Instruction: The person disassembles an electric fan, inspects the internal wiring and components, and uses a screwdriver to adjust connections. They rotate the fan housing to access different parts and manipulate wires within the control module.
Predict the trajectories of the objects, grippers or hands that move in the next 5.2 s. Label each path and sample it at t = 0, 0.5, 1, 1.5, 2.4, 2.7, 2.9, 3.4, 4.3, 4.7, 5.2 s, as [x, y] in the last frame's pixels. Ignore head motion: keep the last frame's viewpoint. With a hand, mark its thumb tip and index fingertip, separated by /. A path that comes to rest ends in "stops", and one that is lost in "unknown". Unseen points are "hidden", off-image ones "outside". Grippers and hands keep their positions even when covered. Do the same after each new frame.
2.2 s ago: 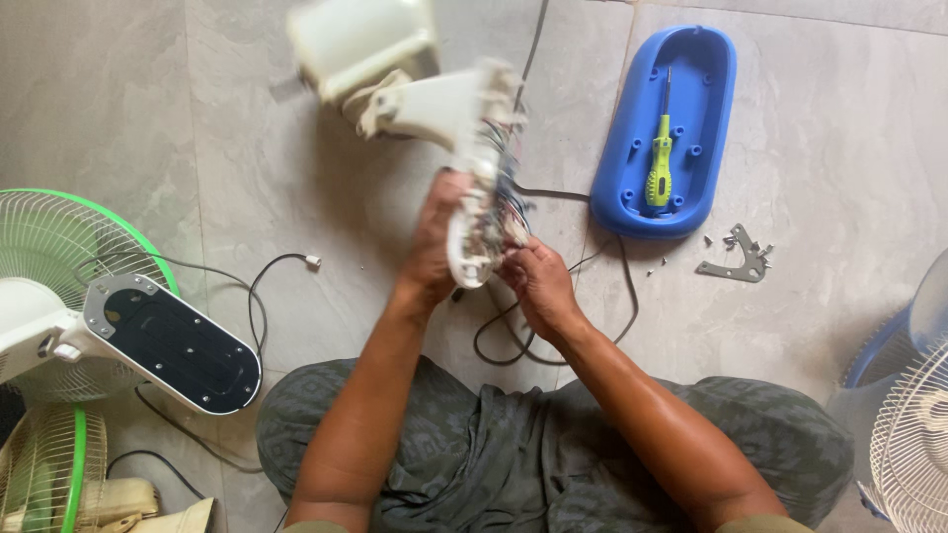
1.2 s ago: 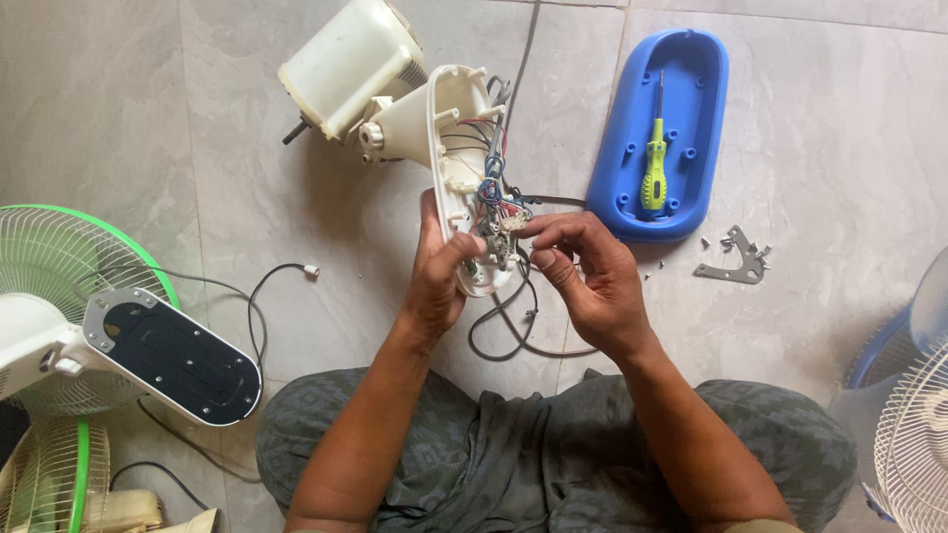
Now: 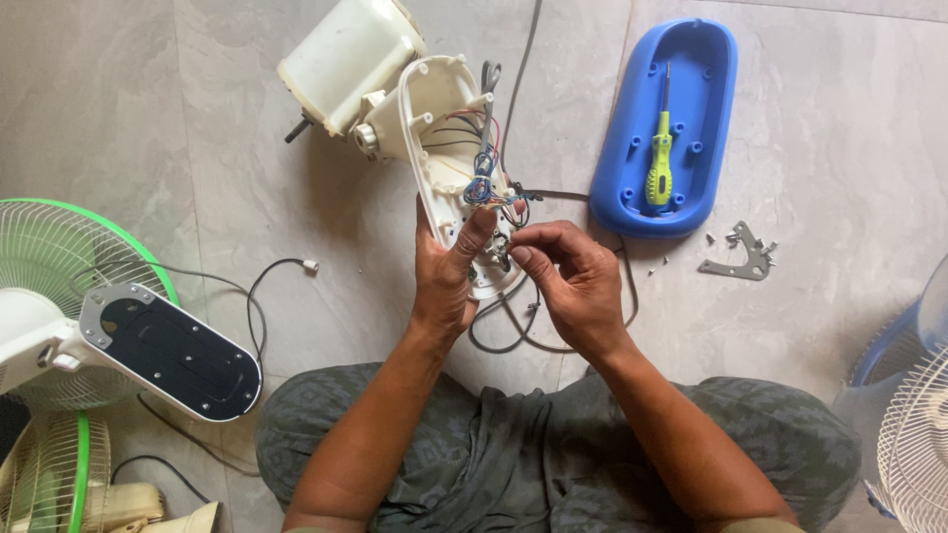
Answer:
left hand: [483, 215]/[467, 172] [492, 218]/[470, 173] [494, 219]/[474, 179] [493, 222]/[476, 184] [489, 220]/[475, 175] [490, 221]/[476, 178] [490, 222]/[474, 177] [492, 221]/[477, 178] [504, 233]/[478, 180] [489, 230]/[476, 182] [496, 231]/[476, 180]
right hand: [517, 254]/[513, 241] [525, 247]/[523, 239] [518, 251]/[510, 244] [513, 247]/[516, 235] [512, 250]/[513, 239] [515, 251]/[512, 243] [514, 253]/[510, 243] [514, 252]/[510, 240] [527, 255]/[554, 215] [529, 248]/[538, 234] [521, 256]/[529, 239]

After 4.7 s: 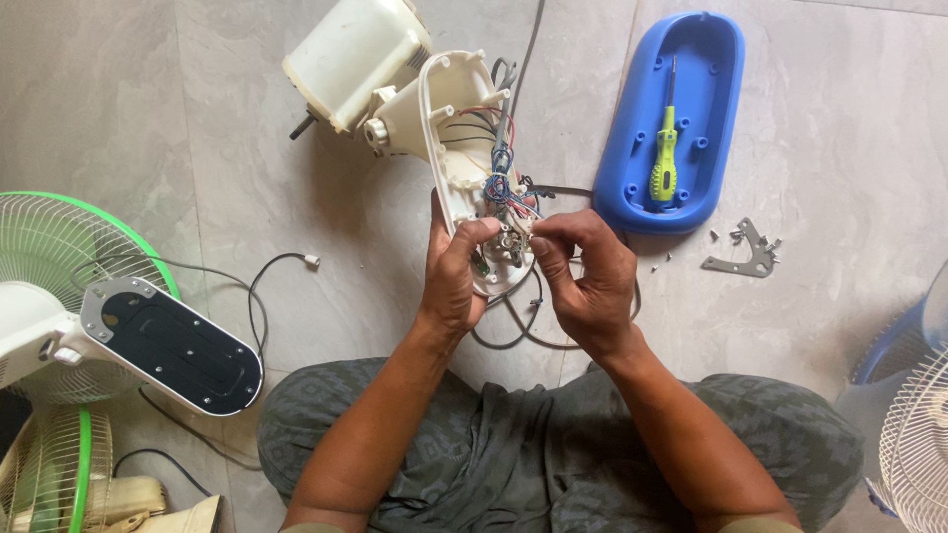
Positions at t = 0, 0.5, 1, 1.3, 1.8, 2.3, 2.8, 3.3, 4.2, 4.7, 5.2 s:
left hand: [493, 224]/[480, 175] [501, 225]/[480, 173] [498, 225]/[480, 168] [501, 223]/[483, 169] [504, 228]/[484, 173] [511, 239]/[470, 166] [507, 237]/[463, 167] [500, 236]/[464, 162] [491, 238]/[469, 160] [489, 242]/[479, 167] [494, 242]/[480, 171]
right hand: [533, 242]/[543, 228] [525, 250]/[534, 234] [521, 249]/[526, 231] [521, 246]/[520, 229] [520, 248]/[518, 227] [534, 247]/[523, 232] [527, 248]/[544, 230] [525, 250]/[524, 232] [516, 252]/[520, 238] [516, 255]/[517, 232] [517, 258]/[513, 233]

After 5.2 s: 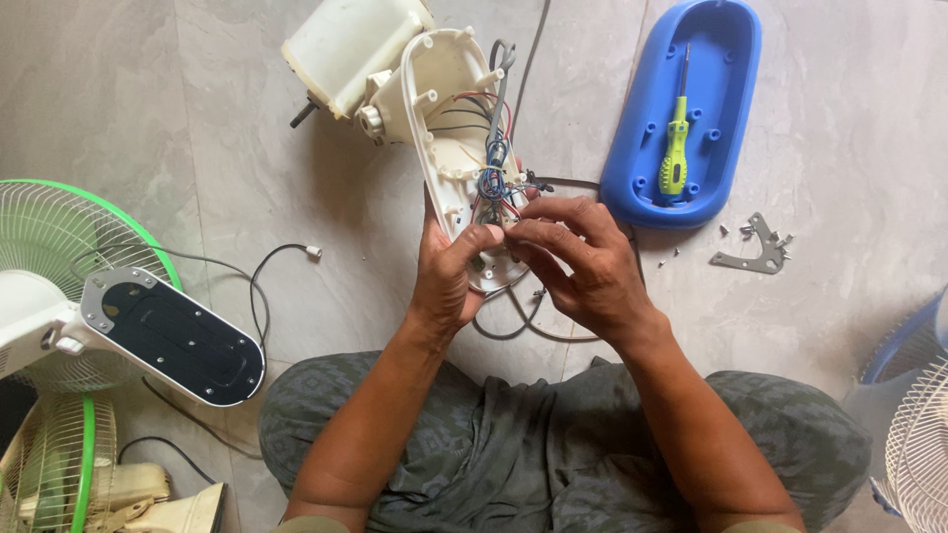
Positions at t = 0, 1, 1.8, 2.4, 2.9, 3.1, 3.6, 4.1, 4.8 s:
white fan housing with motor and wiring: [447, 127] [446, 130] [442, 127] [440, 123] [438, 125] [435, 141] [435, 147] [442, 146] [434, 140]
left hand: [495, 235]/[481, 162] [493, 223]/[481, 168] [502, 238]/[481, 164] [492, 235]/[486, 164] [496, 242]/[490, 170] [485, 257]/[463, 172] [460, 265]/[453, 187] [483, 263]/[452, 191] [481, 253]/[432, 194]
right hand: [518, 251]/[513, 226] [516, 254]/[511, 228] [529, 250]/[510, 232] [518, 245]/[510, 220] [518, 249]/[505, 224] [518, 262]/[493, 241] [496, 280]/[489, 252] [497, 275]/[490, 243] [506, 274]/[494, 252]

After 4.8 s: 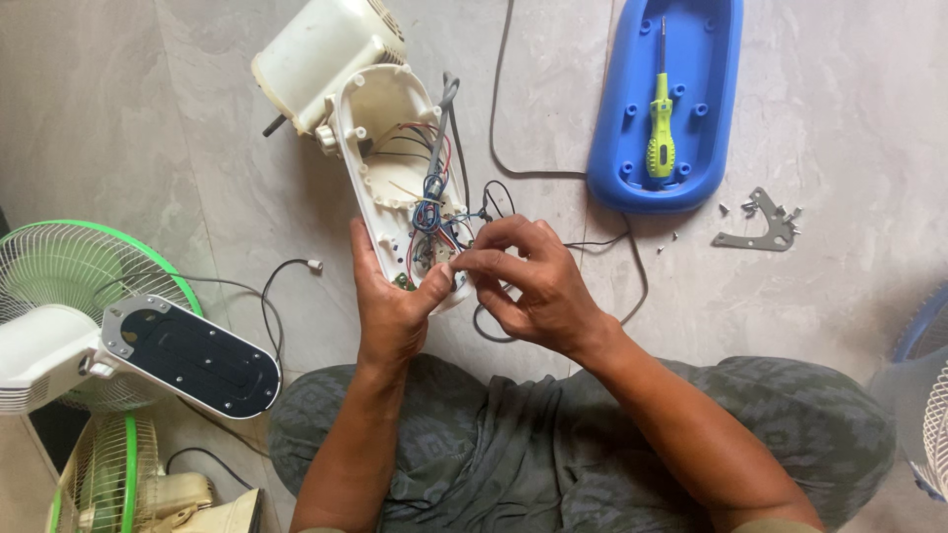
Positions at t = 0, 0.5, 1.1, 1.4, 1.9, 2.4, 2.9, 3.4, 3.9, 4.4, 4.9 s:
left hand: [446, 266]/[399, 209] [447, 268]/[400, 205] [431, 267]/[394, 199] [425, 254]/[396, 197] [426, 252]/[395, 195] [427, 254]/[393, 194] [428, 250]/[398, 195] [427, 251]/[400, 197] [430, 251]/[413, 204] [437, 267]/[410, 204] [449, 265]/[402, 210]
right hand: [479, 283]/[459, 264] [462, 289]/[456, 251] [458, 288]/[450, 253] [453, 290]/[447, 258] [454, 290]/[453, 252] [457, 291]/[451, 253] [457, 287]/[461, 233] [456, 288]/[462, 253] [461, 287]/[462, 257] [464, 287]/[456, 259] [468, 283]/[452, 254]

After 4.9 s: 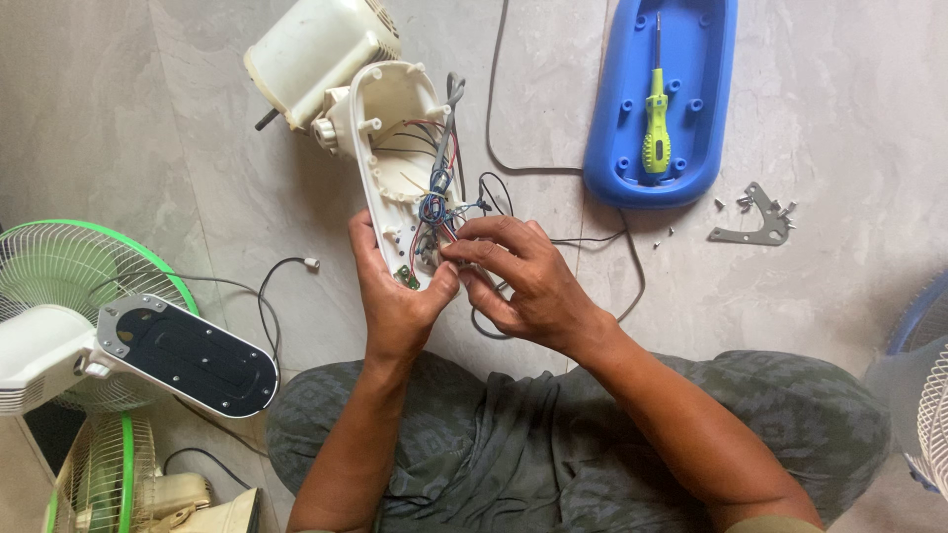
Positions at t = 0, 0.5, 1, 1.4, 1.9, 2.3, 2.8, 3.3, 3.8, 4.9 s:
white fan housing with motor and wiring: [396, 151] [396, 145] [390, 142] [368, 166] [362, 155] [353, 144] [348, 144] [357, 147] [375, 126] [373, 128]
yellow-green screwdriver: [656, 110] [656, 110] [656, 110] [656, 110] [699, 63] [819, 165] [701, 164] [671, 176] [500, 187] [468, 209]
left hand: [447, 263]/[399, 209] [449, 252]/[393, 200] [444, 242]/[382, 189] [434, 247]/[367, 197] [434, 232]/[362, 181] [427, 225]/[356, 170] [428, 232]/[357, 175] [424, 242]/[358, 181] [447, 224]/[375, 170] [460, 225]/[378, 168]
right hand: [467, 282]/[450, 252] [476, 278]/[446, 246] [500, 252]/[486, 216] [569, 263]/[567, 255] [676, 110]/[712, 85] [741, 168]/[752, 165] [702, 191]/[711, 174] [654, 190]/[656, 178] [451, 217]/[450, 204] [434, 224]/[446, 214]

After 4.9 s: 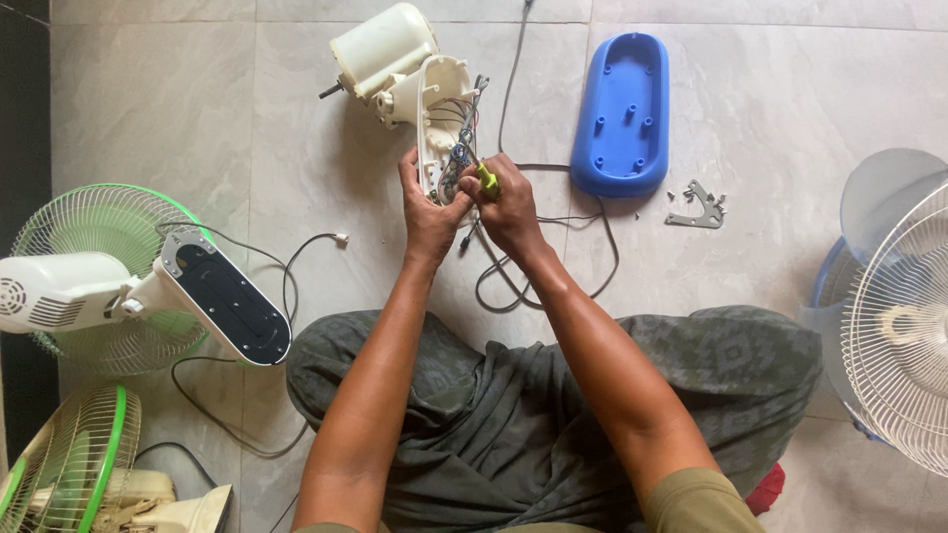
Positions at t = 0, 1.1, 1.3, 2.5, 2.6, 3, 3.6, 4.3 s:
yellow-green screwdriver: [483, 175] [468, 200] [466, 205] [466, 207] [466, 207] [503, 191] [516, 198] [513, 198]
left hand: [476, 187]/[428, 146] [482, 197]/[433, 153] [481, 199]/[433, 154] [479, 207]/[429, 159] [478, 207]/[428, 158] [458, 207]/[420, 157] stops
right hand: [461, 178]/[467, 180] [460, 201]/[468, 188] [461, 201]/[467, 190] [461, 208]/[469, 194] [463, 207]/[469, 194] [505, 200]/[515, 177] [530, 209]/[525, 191] [528, 209]/[522, 191]

